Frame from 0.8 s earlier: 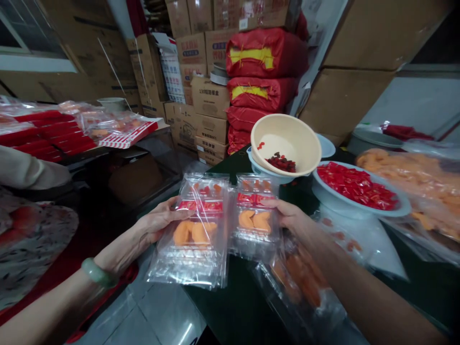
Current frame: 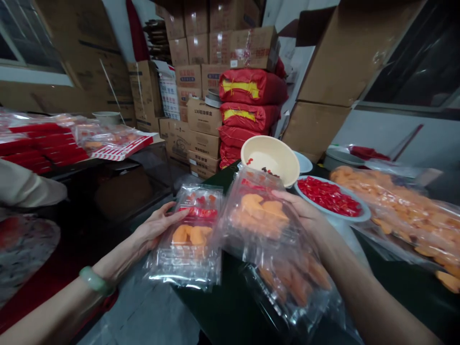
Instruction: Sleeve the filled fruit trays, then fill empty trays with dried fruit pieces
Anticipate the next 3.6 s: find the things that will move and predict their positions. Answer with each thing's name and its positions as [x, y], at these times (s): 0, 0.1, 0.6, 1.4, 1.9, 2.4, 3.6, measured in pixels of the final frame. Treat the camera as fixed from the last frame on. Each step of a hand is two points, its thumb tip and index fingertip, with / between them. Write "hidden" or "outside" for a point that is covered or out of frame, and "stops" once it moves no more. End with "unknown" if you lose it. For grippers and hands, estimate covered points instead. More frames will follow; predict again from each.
stack of sleeved fruit trays: [257, 211] [255, 208] [235, 211] [205, 213] [202, 221] [199, 225] [235, 256]
stack of sleeved fruit trays: [190, 233] [189, 233] [175, 271] stops
left hand: [188, 212]/[180, 203] [184, 207]/[173, 198] [213, 223]/[209, 191] [147, 200]/[162, 192] [189, 284]/[208, 220] [186, 194]/[199, 208] [205, 246]/[232, 207]
right hand: [271, 195]/[261, 194] [267, 192]/[255, 191] [252, 192]/[242, 188] [217, 191]/[209, 192] [209, 196]/[201, 197] [205, 205]/[209, 204] outside/[228, 323]

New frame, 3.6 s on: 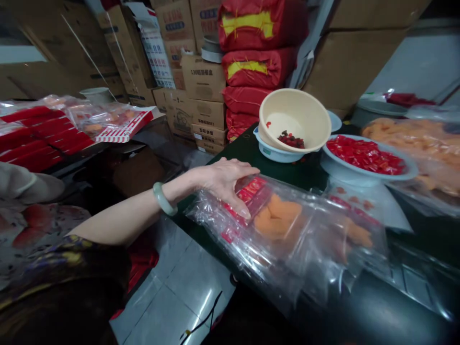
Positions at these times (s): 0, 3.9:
stack of sleeved fruit trays: [277, 225] outside

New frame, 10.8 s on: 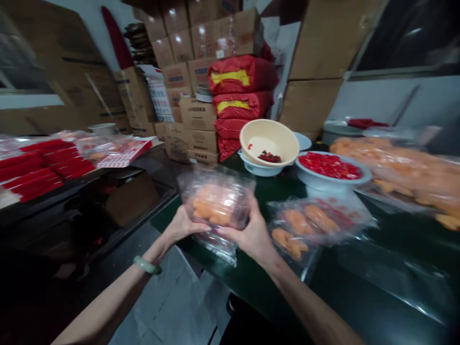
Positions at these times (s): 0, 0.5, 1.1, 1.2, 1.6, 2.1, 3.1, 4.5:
stack of sleeved fruit trays: [214, 211] [240, 239] hidden hidden hidden outside [449, 333] outside
left hand: [210, 229]/[208, 208] [236, 255]/[241, 231] unknown
right hand: [219, 231]/[244, 189] [269, 272]/[271, 221] unknown

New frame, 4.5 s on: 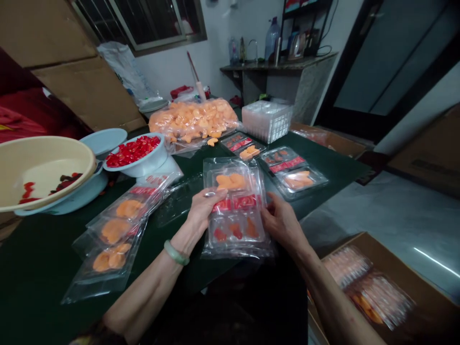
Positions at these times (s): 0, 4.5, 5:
stack of sleeved fruit trays: [236, 206] [364, 303] hidden
right hand: [260, 206]/[258, 201] [359, 299]/[359, 301] unknown

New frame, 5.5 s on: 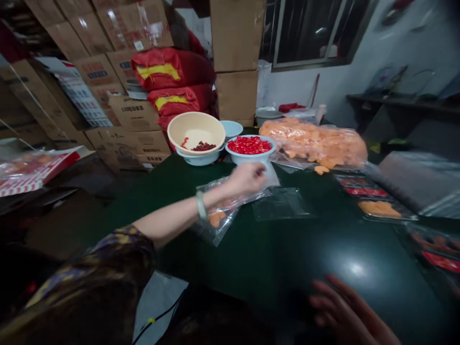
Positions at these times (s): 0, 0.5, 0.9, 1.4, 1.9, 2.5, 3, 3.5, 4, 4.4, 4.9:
small bunch of sleeved fruit trays: [237, 196] [234, 188] [230, 185] [217, 176] [277, 208] [285, 219] stops
left hand: [268, 183]/[268, 182] [233, 182]/[224, 183] [227, 180]/[221, 184] [214, 171]/[219, 169] [259, 226]/[266, 196] [268, 240]/[272, 203] [271, 236]/[275, 217] [270, 237]/[277, 215] [272, 236]/[278, 214] [270, 237]/[275, 219] [267, 237]/[276, 218]

